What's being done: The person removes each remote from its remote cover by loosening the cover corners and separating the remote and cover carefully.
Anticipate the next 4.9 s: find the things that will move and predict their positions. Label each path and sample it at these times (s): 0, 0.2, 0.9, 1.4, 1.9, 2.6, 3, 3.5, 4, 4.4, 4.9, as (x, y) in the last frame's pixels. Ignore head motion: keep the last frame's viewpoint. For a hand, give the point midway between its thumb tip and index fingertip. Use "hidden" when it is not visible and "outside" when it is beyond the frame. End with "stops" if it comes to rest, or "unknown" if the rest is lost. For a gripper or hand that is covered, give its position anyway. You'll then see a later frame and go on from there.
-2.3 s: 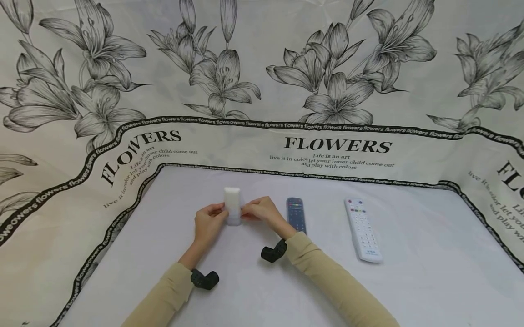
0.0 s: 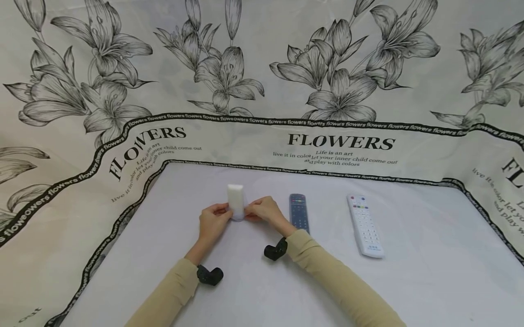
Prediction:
small white remote: (236, 202) (236, 201) (236, 201) (236, 202) (236, 203) (237, 202) (238, 197) (235, 203) (235, 203) (239, 210) (239, 214)
translucent silicone remote cover: (237, 215) (238, 216) (237, 216) (237, 217) (237, 217) (238, 218) (237, 216) (238, 216) (239, 207) (237, 194) (239, 194)
left hand: (239, 208) (239, 208) (239, 209) (239, 209) (237, 209) (239, 209) (239, 206) (237, 207) (236, 202) (237, 199) (236, 195)
right hand: (254, 211) (254, 211) (253, 212) (254, 212) (254, 213) (253, 212) (253, 212) (253, 209) (253, 203) stops

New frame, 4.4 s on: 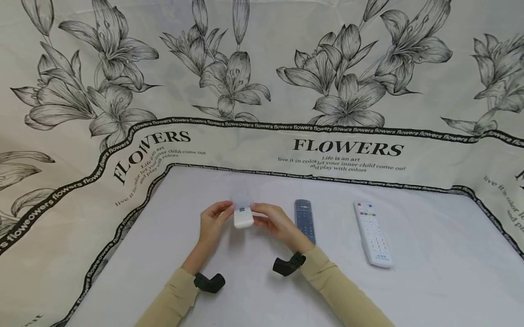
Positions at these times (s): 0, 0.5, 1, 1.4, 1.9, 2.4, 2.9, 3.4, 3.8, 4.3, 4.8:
small white remote: (243, 216) (243, 220) (244, 222) (244, 221) (243, 219) (246, 220) (248, 220) (249, 222) (246, 221) (251, 227) (251, 227)
translucent silicone remote cover: (242, 200) (243, 199) (245, 200) (247, 197) (249, 198) (251, 201) (253, 200) (252, 202) (251, 203) (257, 209) (256, 207)
left hand: (241, 205) (241, 200) (244, 198) (252, 216) (250, 215) (253, 217) (255, 218) (256, 220) (254, 219) (257, 223) (257, 223)
right hand: (258, 206) (260, 206) (260, 206) (261, 205) (268, 193) (267, 193) (267, 190) (265, 190) (263, 193) stops

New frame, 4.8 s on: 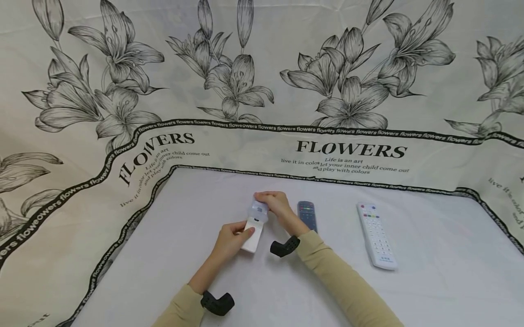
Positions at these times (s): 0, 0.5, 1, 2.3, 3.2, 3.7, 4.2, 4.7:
right hand: (264, 195) (265, 193) (266, 190) (269, 194) (268, 196) (272, 195) (272, 192) (273, 190)

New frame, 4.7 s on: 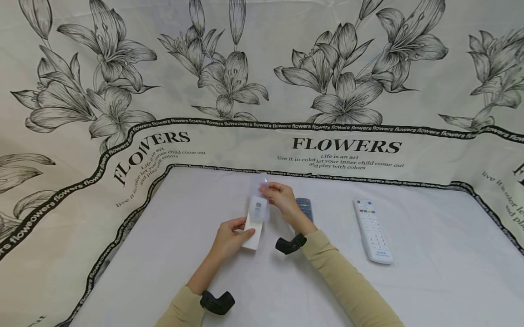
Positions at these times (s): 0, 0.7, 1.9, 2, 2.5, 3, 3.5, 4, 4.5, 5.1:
small white remote: (255, 223) (254, 226) (242, 218) (240, 217) (238, 216) (236, 215) (233, 214) stops
translucent silicone remote cover: (259, 198) (260, 196) (261, 198) (261, 200) (260, 208) (258, 211) (253, 214) stops
left hand: (259, 224) (259, 226) (248, 220) (246, 219) (243, 216) (241, 216) (236, 214) (233, 214) (232, 214) (247, 197)
right hand: (270, 187) (271, 184) (274, 185) (274, 186) (272, 192) (271, 195) (269, 197) (264, 202) (264, 206) (279, 197)

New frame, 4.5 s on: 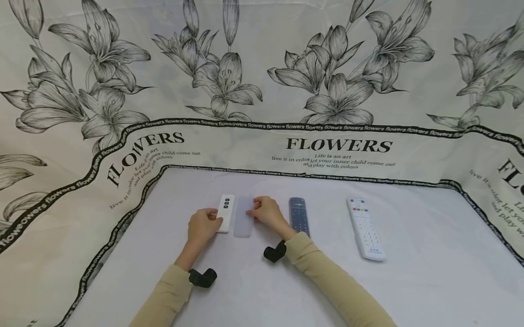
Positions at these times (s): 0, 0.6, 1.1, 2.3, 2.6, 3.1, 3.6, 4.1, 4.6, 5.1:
dark remote in translucent cover: (299, 217) (299, 217) (299, 217) (304, 220) (304, 221) (304, 220) (304, 215) (301, 210) (305, 205) (309, 199)
left hand: (227, 214) (241, 197) (269, 196) (296, 211) (299, 217) (301, 216) (298, 213) (297, 212) (299, 203) (300, 200)
right hand: (259, 206) (274, 196) (303, 194) (317, 209) (317, 211) (314, 213) (315, 213) (312, 210) (309, 205) (312, 203)

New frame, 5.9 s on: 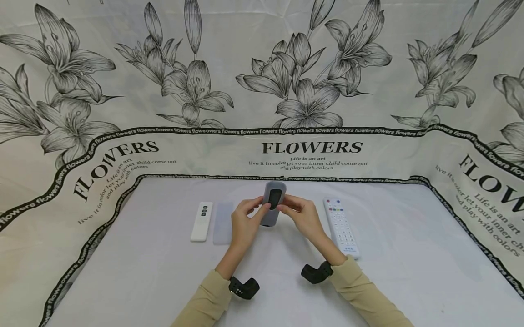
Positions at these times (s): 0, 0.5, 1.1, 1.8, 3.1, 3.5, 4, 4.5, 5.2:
dark remote in translucent cover: (273, 203) (271, 210) (269, 219) (270, 226) stops
left hand: (275, 200) (274, 203) (272, 208) (272, 218) (272, 221) (268, 211) (271, 207) (274, 205) (274, 202)
right hand: (286, 201) (286, 201) (285, 208) (284, 216) (284, 221) (286, 209) (284, 206) stops

